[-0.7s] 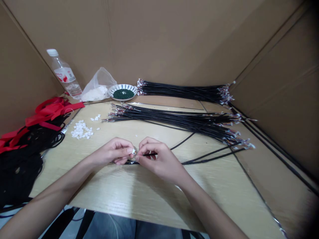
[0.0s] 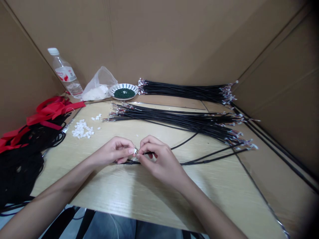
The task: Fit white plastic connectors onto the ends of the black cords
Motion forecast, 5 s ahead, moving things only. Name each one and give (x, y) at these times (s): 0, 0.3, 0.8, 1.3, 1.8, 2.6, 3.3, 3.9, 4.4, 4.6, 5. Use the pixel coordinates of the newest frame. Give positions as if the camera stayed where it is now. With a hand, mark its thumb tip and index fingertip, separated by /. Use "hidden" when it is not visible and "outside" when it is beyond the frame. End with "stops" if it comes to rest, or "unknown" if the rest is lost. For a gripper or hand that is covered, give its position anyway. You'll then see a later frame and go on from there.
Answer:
left hand: (136, 151)/(133, 159) (137, 152)/(133, 159) (136, 150)/(135, 157) (134, 148)/(133, 155) (135, 151)/(135, 158) (135, 152)/(135, 157) (136, 151)/(136, 156) (135, 150)/(135, 156) (138, 151)/(134, 158) (138, 151)/(133, 157) (134, 146)/(133, 151)
right hand: (140, 155)/(137, 159) (140, 155)/(137, 160) (141, 151)/(140, 153) (138, 152)/(141, 157) (141, 159)/(142, 162) (142, 158)/(142, 161) (142, 158)/(142, 160) (141, 154)/(143, 157) (141, 153)/(142, 156) (141, 153)/(142, 156) (148, 156)/(141, 149)

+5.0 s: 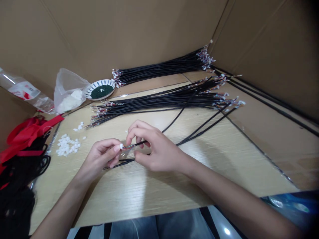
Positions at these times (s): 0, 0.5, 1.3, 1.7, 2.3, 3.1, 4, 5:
small white plastic connector: (122, 146) (121, 145) (121, 146) (121, 149) (120, 154) (121, 156) (124, 159) (124, 157)
left hand: (121, 146)/(122, 152) (121, 145)/(121, 152) (121, 146)/(121, 154) (120, 148)/(121, 156) (120, 153)/(121, 162) (122, 155)/(120, 165) (125, 157)/(123, 167) (125, 155)/(122, 166)
right hand: (137, 152)/(126, 149) (132, 152)/(123, 153) (130, 152)/(128, 153) (130, 152)/(129, 154) (133, 158)/(132, 161) (132, 159)/(131, 163) (133, 160)/(132, 165) (132, 158)/(131, 162)

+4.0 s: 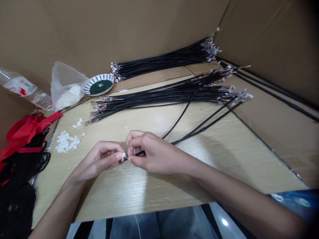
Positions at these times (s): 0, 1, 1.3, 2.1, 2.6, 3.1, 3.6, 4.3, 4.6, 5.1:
small white plastic connector: (124, 155) (124, 154) (119, 149) (118, 149) (117, 150) (115, 151) (116, 152) (117, 152) stops
left hand: (124, 153)/(122, 164) (125, 152)/(121, 163) (120, 148)/(120, 157) (118, 147)/(117, 158) (117, 148)/(117, 159) (115, 150)/(117, 158) (116, 150)/(118, 158) (117, 151)/(117, 160) (117, 149)/(118, 159) (119, 151)/(118, 160)
right hand: (133, 157)/(132, 162) (132, 155)/(131, 159) (132, 156)/(125, 157) (125, 152)/(124, 156) (125, 153)/(124, 157) stops

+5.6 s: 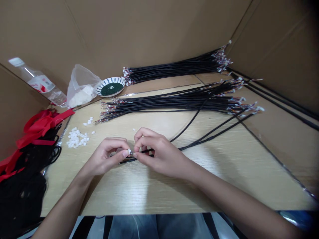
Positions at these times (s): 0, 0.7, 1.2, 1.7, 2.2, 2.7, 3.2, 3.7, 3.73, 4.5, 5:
black cord with wire ends: (183, 131) (181, 131) (181, 130) (182, 125) (171, 128) (169, 137) (162, 146) (166, 152) (166, 152) (169, 149) (169, 149)
small white plastic connector: (129, 151) (129, 152) (131, 151) (127, 144) (114, 135) (112, 139) (105, 158) (108, 159) stops
left hand: (130, 152)/(130, 159) (131, 151)/(130, 159) (132, 151)/(131, 159) (127, 143)/(125, 151) (110, 135)/(111, 141) (107, 135)/(111, 143) (108, 128)/(114, 137) (112, 128)/(115, 139) (112, 128)/(115, 139) (113, 127)/(115, 137) (99, 131)/(100, 125)
right hand: (137, 153)/(136, 157) (137, 153)/(137, 157) (137, 151)/(136, 156) (145, 148)/(139, 144) (151, 125)/(168, 131) (150, 134)/(167, 141) (145, 144)/(162, 150) (147, 147)/(160, 150) (147, 148)/(161, 150) (141, 113)/(141, 112) (142, 111)/(141, 113)

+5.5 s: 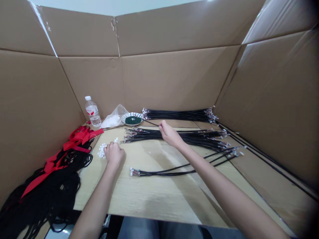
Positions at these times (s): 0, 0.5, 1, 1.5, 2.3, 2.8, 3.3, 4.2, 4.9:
black cord with wire ends: (180, 135) (201, 116) (201, 121) (205, 103) (282, 67) (248, 98) (179, 150) (180, 156) (180, 158)
left hand: (119, 149)/(119, 149) (118, 148)/(120, 149) (126, 145)/(127, 146) (129, 144)/(130, 145) (130, 145)/(131, 146) (131, 145)/(131, 146) (134, 146)/(133, 146) (137, 147)/(136, 148) (137, 147)/(136, 148)
right hand: (160, 126)/(159, 127) (184, 105)/(183, 107) (183, 111)/(181, 116) (208, 89)/(202, 97) (316, 38)/(291, 53) (226, 90)/(240, 104) (166, 161)/(178, 160) (169, 206)/(165, 197) (167, 208)/(169, 206)

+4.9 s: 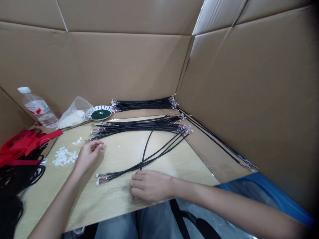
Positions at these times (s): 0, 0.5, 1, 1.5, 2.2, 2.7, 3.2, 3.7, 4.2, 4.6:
black cord with wire ends: (146, 146) (147, 140) (147, 135) (150, 133) stops
left hand: (103, 144)/(104, 144) (106, 145)/(105, 145) (110, 147)/(110, 146) (115, 152)/(115, 152) (119, 154)/(119, 157) stops
right hand: (134, 198)/(137, 194) (121, 156)/(122, 159) (119, 150)/(119, 154) (123, 148)/(124, 153) (124, 152)/(122, 153) (123, 151)/(123, 155) (123, 152)/(120, 157) stops

